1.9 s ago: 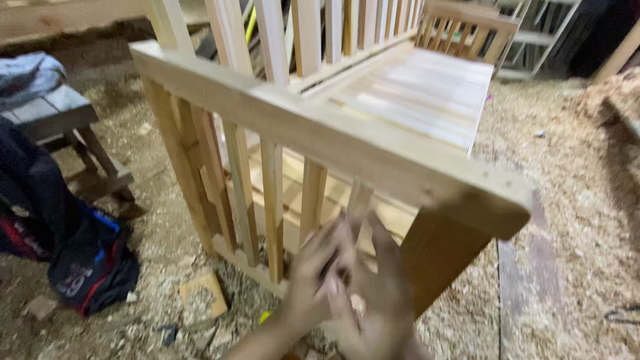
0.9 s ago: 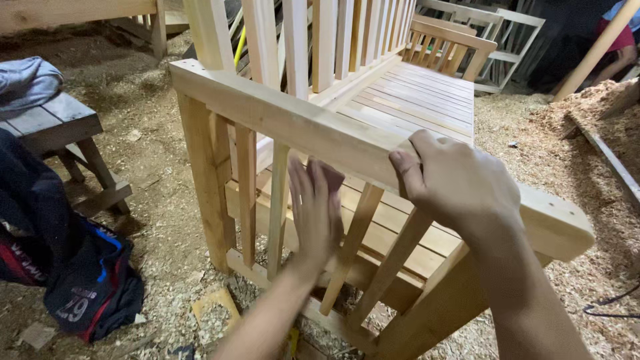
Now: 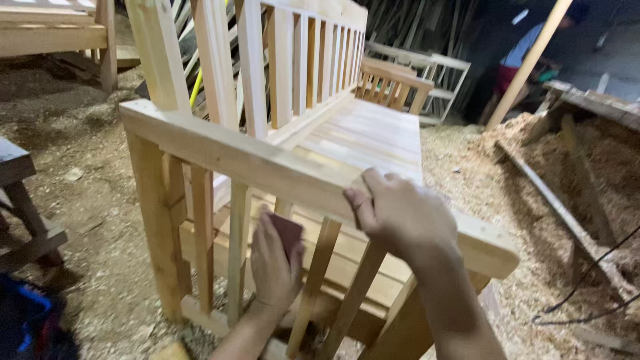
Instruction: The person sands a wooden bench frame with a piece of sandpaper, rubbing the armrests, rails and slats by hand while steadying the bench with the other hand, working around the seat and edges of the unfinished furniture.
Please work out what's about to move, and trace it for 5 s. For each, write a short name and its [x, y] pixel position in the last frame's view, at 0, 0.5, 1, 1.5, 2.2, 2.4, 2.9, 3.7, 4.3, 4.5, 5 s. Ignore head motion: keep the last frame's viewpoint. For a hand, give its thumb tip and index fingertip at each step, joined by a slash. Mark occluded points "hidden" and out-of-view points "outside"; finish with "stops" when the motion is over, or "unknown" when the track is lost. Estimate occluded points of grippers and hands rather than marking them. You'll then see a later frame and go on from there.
maroon sandpaper piece: [286, 233] [293, 218] [294, 213] [290, 213] [274, 252] [280, 237] [284, 217] [271, 253] [281, 221] [276, 257] [276, 255]
left hand: [299, 236]/[263, 204] [304, 229]/[267, 201] [306, 224]/[268, 195] [302, 220]/[273, 192] [291, 249]/[260, 216] [294, 243]/[265, 210] [301, 222]/[262, 198] [289, 249]/[257, 221] [290, 237]/[257, 209] [290, 252]/[255, 224] [291, 252]/[254, 224]

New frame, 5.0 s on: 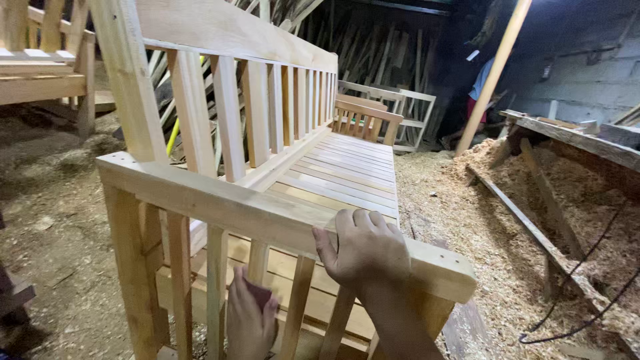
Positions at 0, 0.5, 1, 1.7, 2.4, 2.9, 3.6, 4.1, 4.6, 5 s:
maroon sandpaper piece: [258, 295] [253, 311] [252, 300] [257, 275] [255, 284] [254, 286] [252, 299] [254, 306] [252, 297] [260, 266]
left hand: [273, 290]/[235, 264] [272, 307]/[234, 278] [267, 289]/[237, 262] [271, 278]/[241, 244] [271, 279]/[241, 248] [269, 284]/[238, 250] [269, 292]/[241, 262] [264, 301]/[236, 272] [267, 291]/[238, 265] [270, 268]/[239, 244]

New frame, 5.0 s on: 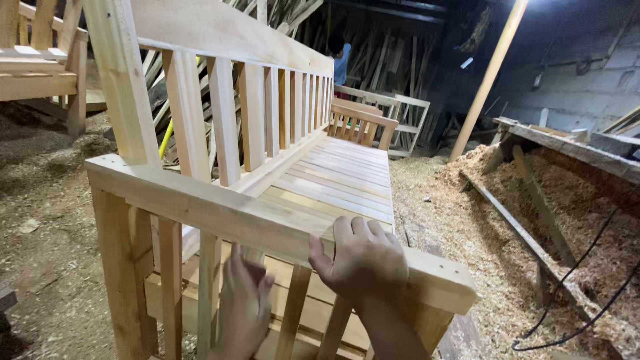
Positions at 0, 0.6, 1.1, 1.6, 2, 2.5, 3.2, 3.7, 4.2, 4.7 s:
maroon sandpaper piece: [254, 272] [247, 289] [252, 281] [252, 261] [246, 309] [220, 258] [229, 318] [229, 220] [226, 235] [222, 241]
left hand: [265, 274]/[233, 249] [259, 286]/[231, 259] [265, 280]/[232, 255] [267, 262]/[241, 238] [261, 312]/[234, 277] [232, 254]/[205, 222] [229, 306]/[226, 286] [159, 296]/[164, 284] [164, 277]/[163, 258] [167, 284]/[167, 267]
right hand: [314, 235]/[343, 238] [313, 234]/[340, 235] [314, 233]/[341, 235] [315, 234]/[341, 236] [314, 232]/[340, 234] [282, 267]/[287, 240] outside/[241, 306] [250, 261]/[234, 235] [240, 269]/[239, 245] [241, 275]/[239, 251]

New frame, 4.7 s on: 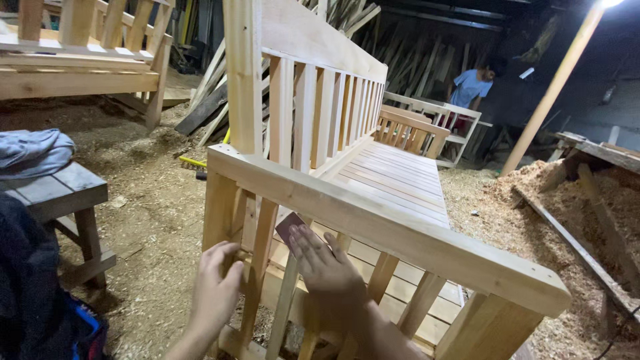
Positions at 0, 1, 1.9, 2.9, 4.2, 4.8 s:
maroon sandpaper piece: [291, 229] [287, 269] [285, 288] [299, 339] [307, 305] [296, 349]
left hand: [239, 262]/[238, 247] [230, 253]/[235, 245] [232, 263]/[243, 260] [263, 282]/[260, 274] [298, 282]/[292, 272] [298, 282]/[294, 273]
right hand: [305, 262]/[305, 240] [289, 284]/[284, 258] [302, 318]/[294, 295] outside/[299, 333] [334, 350]/[318, 322] outside/[285, 354]

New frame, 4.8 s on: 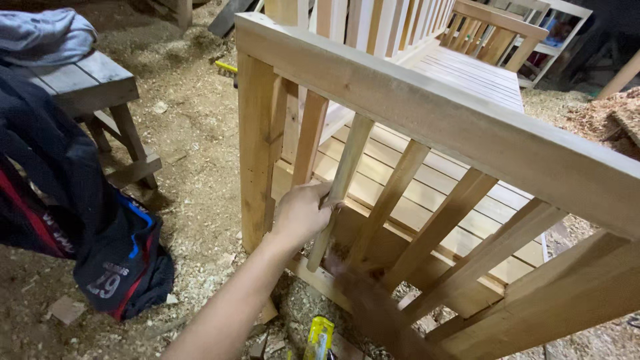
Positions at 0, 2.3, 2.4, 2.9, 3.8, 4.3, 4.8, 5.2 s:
maroon sandpaper piece: [335, 262] [460, 183] [405, 233] [464, 190] [464, 229] [370, 220] [249, 191] [246, 153]
left hand: [342, 200]/[337, 191] [337, 201]/[331, 183] [336, 200]/[330, 184] [339, 200]/[332, 186] [330, 198]/[324, 186] [316, 216]/[315, 191] [214, 157]/[212, 149] [234, 127]/[229, 117]
right hand: [329, 296]/[325, 265] [487, 228]/[458, 199] [414, 270]/[408, 242] [478, 245]/[461, 211] [460, 248]/[448, 223] [376, 262]/[368, 251] [318, 194]/[349, 170] [345, 152]/[343, 156]

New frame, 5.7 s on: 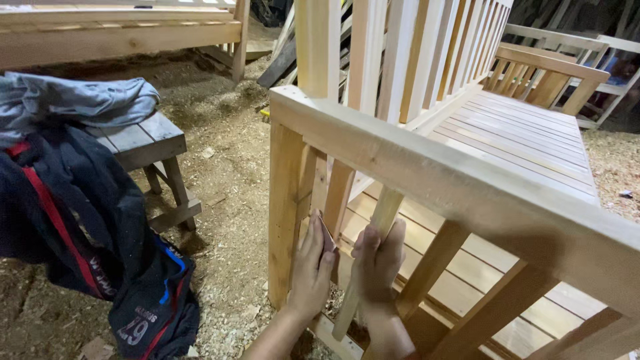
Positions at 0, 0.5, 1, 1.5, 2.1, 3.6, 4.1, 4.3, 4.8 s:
maroon sandpaper piece: [326, 236] [320, 236] [315, 235] [329, 216] [335, 221] [321, 245] [324, 240] [340, 183] [324, 190]
left hand: [332, 241]/[315, 205] [336, 235]/[307, 206] [330, 227]/[306, 202] [343, 222]/[328, 198] [345, 226]/[324, 199] [336, 246]/[318, 223] [341, 234]/[318, 208] [352, 191]/[326, 158] [325, 200]/[311, 167]
right hand: [374, 227]/[371, 228] [359, 229]/[362, 229] [357, 227]/[360, 227] [364, 225]/[370, 227] [375, 230]/[375, 231] [368, 229]/[371, 229] [371, 231]/[373, 232] [370, 227]/[371, 230] [366, 232]/[368, 234]

